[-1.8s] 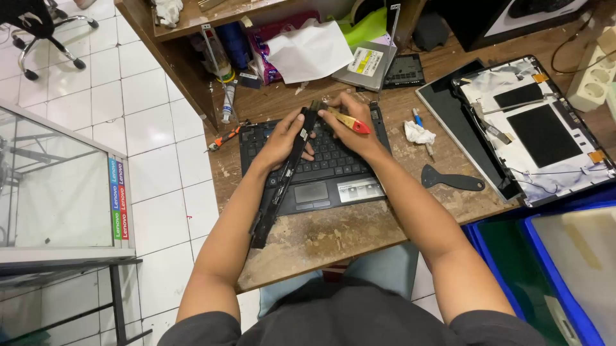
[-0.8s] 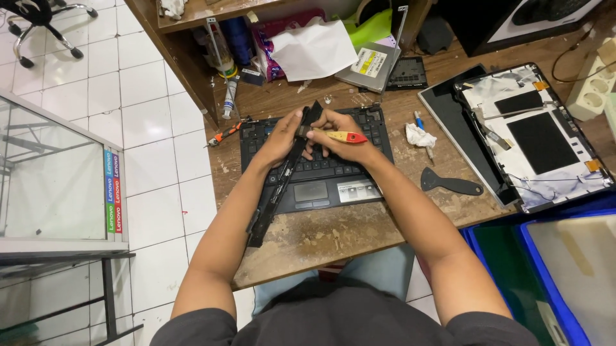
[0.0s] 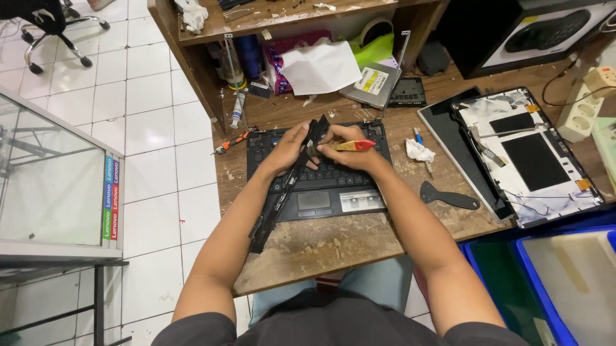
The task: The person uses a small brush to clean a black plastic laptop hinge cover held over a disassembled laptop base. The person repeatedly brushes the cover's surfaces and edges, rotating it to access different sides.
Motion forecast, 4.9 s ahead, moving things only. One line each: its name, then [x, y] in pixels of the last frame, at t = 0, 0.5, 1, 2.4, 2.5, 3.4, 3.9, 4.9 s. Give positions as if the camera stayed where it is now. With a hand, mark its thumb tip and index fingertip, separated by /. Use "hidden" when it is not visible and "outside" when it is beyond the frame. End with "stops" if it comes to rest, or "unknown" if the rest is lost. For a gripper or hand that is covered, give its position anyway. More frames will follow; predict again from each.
black plastic laptop hinge cover: [289, 183] [290, 186] [290, 188] [293, 186] [293, 187] [300, 189] [297, 190] [295, 186]
small wooden brush with red tip: [345, 146] [354, 128] [356, 132] [347, 142] [347, 141] [348, 147] [342, 150] [336, 156]
left hand: [307, 126]/[318, 120] [308, 127]/[318, 122] [307, 128]/[317, 123] [302, 123]/[310, 120] [301, 124]/[310, 120] [301, 127]/[311, 123] [303, 128]/[316, 126] [291, 124]/[300, 120]
right hand: [319, 147]/[321, 143] [337, 118]/[343, 115] [332, 121]/[337, 119] [320, 140]/[325, 130] [322, 137]/[328, 128] [319, 153]/[318, 140] [318, 155]/[316, 141] [312, 166]/[307, 152]

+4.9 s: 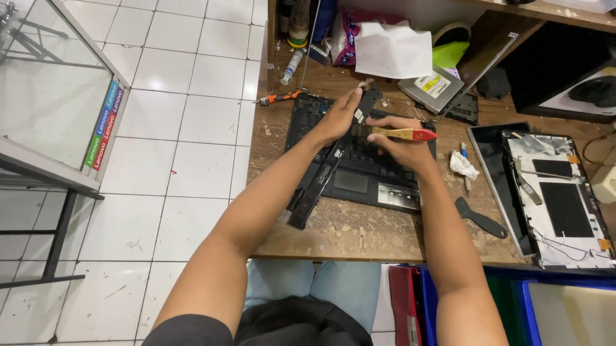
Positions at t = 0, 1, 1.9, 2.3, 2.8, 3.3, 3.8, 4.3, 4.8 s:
small wooden brush with red tip: [397, 134] [390, 140] [387, 141] [391, 137] [392, 140] [394, 139] [401, 134] [403, 128] [404, 129]
left hand: [359, 87]/[361, 90] [354, 81]/[351, 81] [352, 81]/[359, 83] [360, 80]/[364, 81] [354, 79]/[357, 81] [356, 79]/[362, 79] [358, 81]/[363, 79] [364, 82]/[371, 87] [366, 85]/[368, 89]
right hand: [367, 137]/[366, 122] [360, 139]/[362, 125] [356, 143]/[359, 129] [362, 129]/[367, 116] [363, 135]/[368, 124] [365, 131]/[378, 132] [370, 124]/[386, 130] [377, 117]/[387, 112] [378, 118]/[386, 112]

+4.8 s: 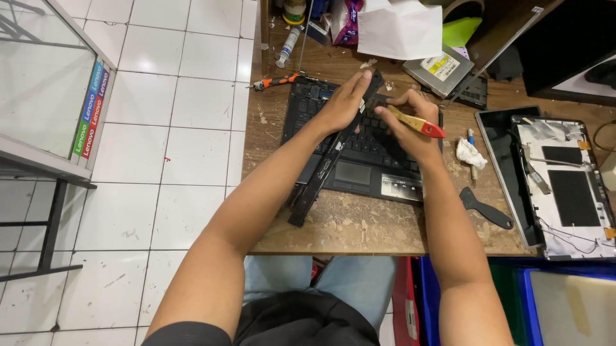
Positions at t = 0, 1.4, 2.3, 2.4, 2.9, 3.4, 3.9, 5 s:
black plastic laptop hinge cover: [338, 146] [339, 123] [338, 125] [338, 125] [337, 125] [339, 125] stops
small wooden brush with red tip: [408, 119] [390, 133] [386, 134] [388, 127] [392, 123] [394, 120] [398, 120] [395, 127]
left hand: [367, 70]/[369, 73] [352, 62]/[360, 53] [368, 73]/[374, 65] [368, 73]/[373, 67] [367, 74]/[372, 68] [362, 68]/[368, 77] [364, 68]/[367, 85] [367, 71]/[370, 82]
right hand: [380, 107]/[389, 100] [363, 140]/[367, 125] [359, 142]/[367, 129] [360, 131]/[373, 126] [365, 122]/[376, 117] [368, 118]/[379, 115] [371, 118]/[382, 113] [368, 124]/[380, 121]

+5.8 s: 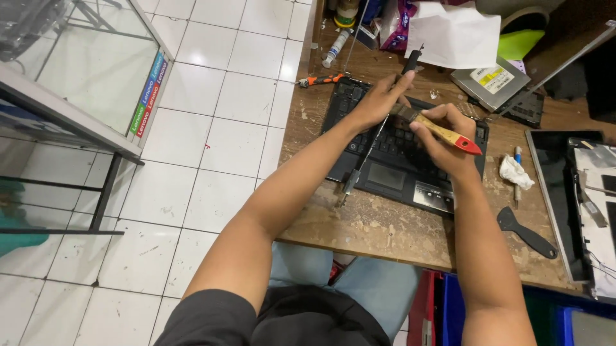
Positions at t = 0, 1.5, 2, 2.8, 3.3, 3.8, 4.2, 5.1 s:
black plastic laptop hinge cover: [382, 124] [341, 157] [349, 155] [357, 153] [382, 137] [375, 139] [370, 137] [364, 133]
small wooden brush with red tip: [438, 131] [400, 152] [407, 148] [413, 134] [447, 112] [439, 120] [436, 121] [426, 112]
left hand: [413, 72]/[414, 90] [339, 107]/[369, 116] [348, 103]/[374, 106] [370, 95]/[386, 128] [402, 81]/[401, 106] [411, 94]/[404, 107] [412, 94]/[406, 106] [403, 100]/[401, 89]
right hand: [414, 121]/[424, 111] [371, 151]/[382, 149] [378, 152]/[384, 146] [383, 138]/[388, 128] [420, 106]/[427, 100] [410, 120]/[418, 110] [409, 117]/[417, 109] outside

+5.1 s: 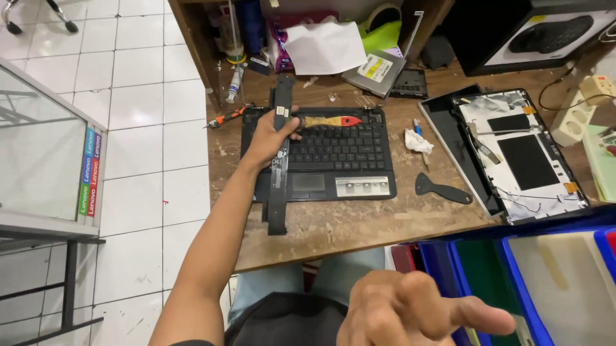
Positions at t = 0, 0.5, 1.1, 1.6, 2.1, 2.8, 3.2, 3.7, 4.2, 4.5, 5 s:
black plastic laptop hinge cover: [280, 156] [279, 156] [280, 156] [280, 155] [281, 147] [299, 134] [292, 134] [296, 129] [295, 137] stops
small wooden brush with red tip: [325, 121] [326, 122] [327, 123] [327, 123] [325, 100] [347, 92] [342, 106] [334, 110] [333, 113] [324, 124] [318, 131]
left hand: [299, 119]/[299, 108] [299, 119]/[298, 109] [299, 119]/[298, 110] [298, 118]/[297, 109] [295, 105]/[298, 98] [320, 93]/[320, 89] [305, 76]/[320, 91] [303, 80]/[317, 98] stops
right hand: [511, 323]/[444, 336] [530, 334]/[447, 331] [542, 319]/[455, 297] [498, 291]/[418, 264] [362, 87]/[383, 92] [331, 97]/[333, 88] [322, 112]/[325, 109] [317, 110]/[322, 108] [315, 115]/[319, 111] [305, 131]/[309, 129] [301, 136]/[302, 136]

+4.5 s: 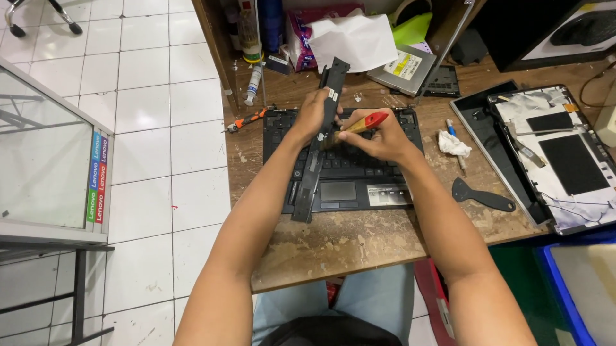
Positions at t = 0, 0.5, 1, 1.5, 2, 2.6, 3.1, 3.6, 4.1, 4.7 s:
small wooden brush with red tip: [356, 128] [351, 135] [349, 140] [348, 142] [348, 141] [351, 134] [359, 127] [361, 130] [356, 133] [356, 135]
left hand: [330, 86]/[341, 103] [329, 85]/[340, 102] [325, 86]/[346, 89] [325, 85]/[345, 89] [328, 85]/[346, 89] [328, 84]/[345, 90] [330, 84]/[343, 90] [331, 84]/[342, 96] [329, 85]/[345, 89] [331, 86]/[345, 88]
right hand: [335, 135]/[339, 133] [332, 141]/[333, 141] [332, 147]/[334, 147] [330, 146]/[330, 146] [328, 148]/[332, 152] [334, 137]/[339, 139] [336, 128]/[338, 130] [338, 133]/[343, 140] stops

